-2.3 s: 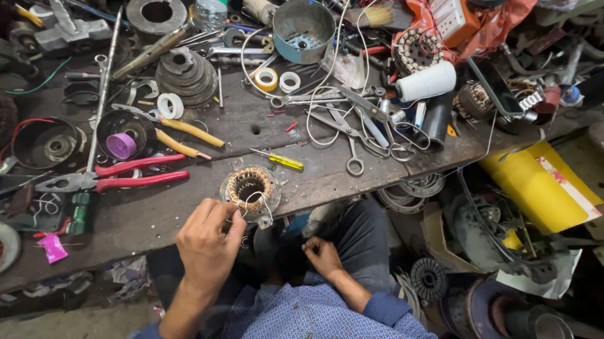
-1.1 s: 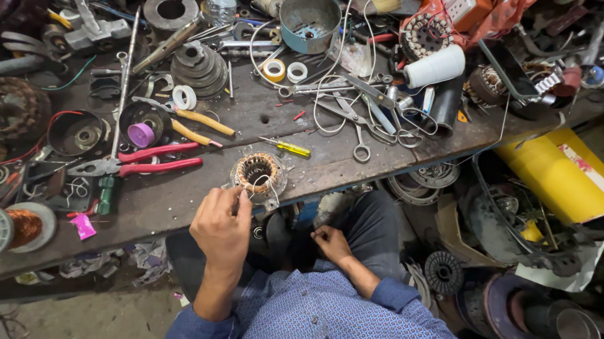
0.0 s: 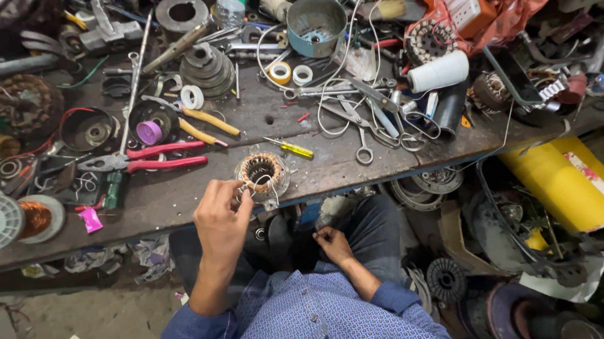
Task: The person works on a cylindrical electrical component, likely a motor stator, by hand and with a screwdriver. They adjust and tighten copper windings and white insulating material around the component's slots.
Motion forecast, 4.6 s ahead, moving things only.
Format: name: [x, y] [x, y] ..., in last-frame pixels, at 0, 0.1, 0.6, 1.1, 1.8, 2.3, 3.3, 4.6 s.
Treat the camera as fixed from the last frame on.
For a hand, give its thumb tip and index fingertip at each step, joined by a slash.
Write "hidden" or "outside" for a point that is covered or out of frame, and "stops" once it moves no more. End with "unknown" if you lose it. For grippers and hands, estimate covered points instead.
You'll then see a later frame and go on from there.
white binding cord: [262, 183] [262, 183] [260, 188] [260, 188] [269, 175] [270, 172] [265, 172] [269, 187]
left hand: [247, 191]/[242, 185] [248, 193]/[244, 190] [239, 191]/[214, 161] [260, 210]/[238, 181] [253, 211]/[241, 184] [254, 209]/[242, 182] [252, 211]/[240, 181] [266, 191]/[263, 189]
right hand: [315, 235]/[319, 238] [315, 234]/[318, 237] [316, 239]/[315, 238] [284, 206]/[288, 204] [275, 185]/[277, 181] [272, 185]/[275, 182] [274, 181]/[277, 178] [314, 239]/[314, 237]

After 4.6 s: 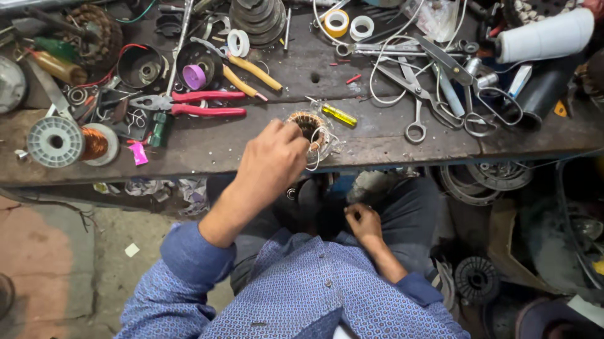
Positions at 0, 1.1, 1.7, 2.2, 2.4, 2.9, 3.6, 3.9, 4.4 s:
copper-wound motor stator: [310, 133] [299, 132] [296, 130] [295, 131] [294, 133] [291, 133] [290, 133] stops
white binding cord: [317, 151] [317, 151] [317, 151] [317, 151] [317, 151] [294, 145] [281, 157] [287, 156] [281, 158]
left hand: [302, 154]/[299, 150] [291, 152]/[290, 142] [289, 150]/[290, 137] [291, 150]/[287, 139] [298, 163]/[277, 119] [298, 164]/[283, 127] stops
right hand: [347, 211]/[347, 208] [347, 202]/[349, 206] [346, 202]/[348, 207] [342, 204]/[342, 204] [332, 196]/[335, 194] [295, 160]/[297, 150] [300, 160]/[294, 148] [309, 140]/[302, 130] [300, 160]/[291, 146]

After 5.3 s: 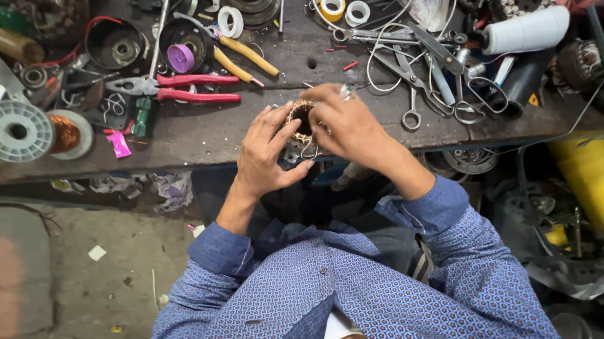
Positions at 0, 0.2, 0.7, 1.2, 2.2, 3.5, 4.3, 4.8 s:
copper-wound motor stator: [303, 122] [305, 123] [303, 123] [307, 121] [308, 120] [314, 116] [309, 115] [312, 120]
white binding cord: [309, 149] [311, 149] [308, 147] [308, 147] [308, 147] [326, 133] [307, 135] [308, 141]
left hand: [310, 160]/[297, 120] [310, 160]/[298, 120] [293, 153]/[281, 115] [283, 145]/[270, 112] [288, 143]/[275, 116] [302, 119]/[302, 120] [292, 132]/[285, 122] [319, 156]/[299, 141]
right hand: [314, 129]/[315, 120] [317, 137]/[315, 128] [317, 142]/[318, 137] [316, 138]/[316, 125] [312, 137]/[316, 128] [324, 136]/[334, 104] [318, 133]/[315, 127] [334, 129]/[343, 128]

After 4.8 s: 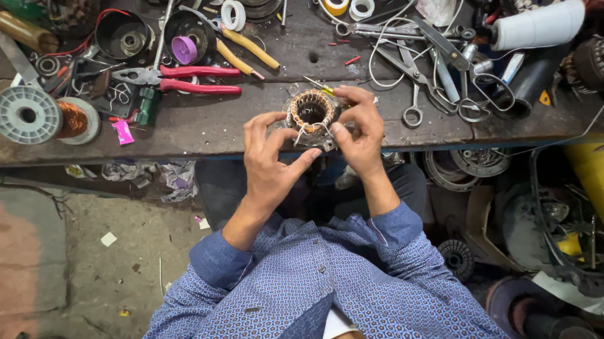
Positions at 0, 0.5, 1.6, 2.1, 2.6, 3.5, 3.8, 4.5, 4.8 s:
copper-wound motor stator: [311, 115] [312, 113] [316, 114] [316, 114] [316, 114] [314, 105] [317, 106] [317, 105] [320, 108]
white binding cord: [301, 135] [305, 131] [308, 130] [311, 132] [310, 134] [318, 131] [322, 130] [325, 143] [335, 156]
left hand: [316, 151]/[295, 136] [302, 135]/[299, 133] [291, 140]/[296, 142] [290, 140]/[296, 141] [293, 146]/[298, 143] [305, 143]/[296, 120] [314, 137]/[309, 95] [313, 137]/[309, 108] [318, 135]/[311, 108]
right hand: [332, 125]/[341, 124] [329, 124]/[335, 123] [328, 127]/[337, 106] [319, 140]/[327, 140] [324, 135]/[329, 134] [330, 122]/[336, 120] [333, 128]/[337, 127] [338, 167]/[340, 165] [349, 192]/[350, 194]

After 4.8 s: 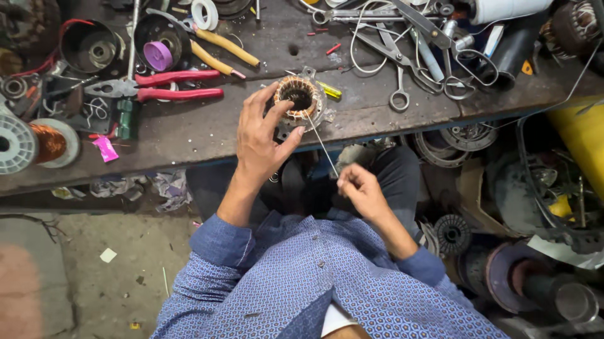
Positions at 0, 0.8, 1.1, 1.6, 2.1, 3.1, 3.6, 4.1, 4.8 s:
small yellow screwdriver: [327, 89] [327, 89] [327, 89] [327, 89] [327, 89] [327, 89] [327, 89] [354, 80] [341, 113]
white binding cord: [323, 147] [304, 128] [321, 140] [301, 126] stops
left hand: [300, 129]/[290, 102] [296, 126]/[287, 108] [293, 127]/[286, 108] [291, 126]/[286, 107] [300, 132]/[308, 119] [297, 131]/[307, 116] [303, 128]/[271, 83] [302, 135]/[282, 85] [302, 137]/[282, 89]
right hand: [340, 181]/[342, 183] [303, 135]/[310, 130] [324, 101]/[322, 103] [355, 62]/[363, 53] [370, 110]/[375, 115] [379, 108]/[380, 113] [340, 94]/[351, 78] [362, 91]/[363, 79] [355, 106]/[358, 104]

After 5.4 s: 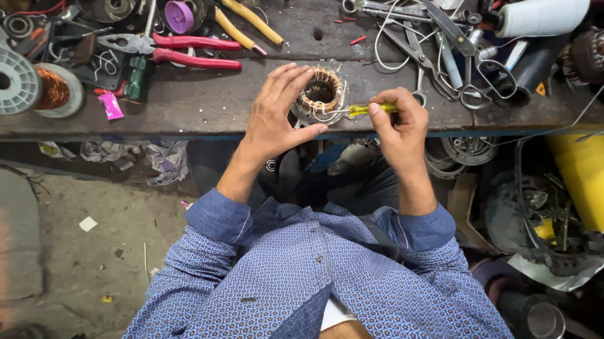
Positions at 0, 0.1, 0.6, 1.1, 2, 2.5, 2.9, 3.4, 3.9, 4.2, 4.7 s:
small yellow screwdriver: [363, 109] [362, 110] [354, 115] [366, 114] [359, 111] [358, 110] [358, 112] [355, 113] [335, 118] [334, 127] [379, 161]
left hand: [323, 127]/[311, 68] [323, 128]/[310, 69] [323, 132]/[313, 71] [319, 123]/[312, 78] [320, 123]/[314, 81] [321, 123]/[313, 81] [321, 123]/[314, 81] [321, 123]/[315, 80] [321, 126]/[312, 69] [322, 125]/[308, 63] [320, 122]/[317, 78]
right hand: [372, 105]/[375, 104] [371, 106]/[374, 105] [377, 109]/[373, 114] [391, 111]/[385, 114] [381, 103]/[376, 108] [380, 103]/[373, 107] [380, 104]/[374, 109] [377, 107]/[371, 111] [359, 108]/[346, 117] [359, 116]/[345, 127] [405, 147]/[394, 150]

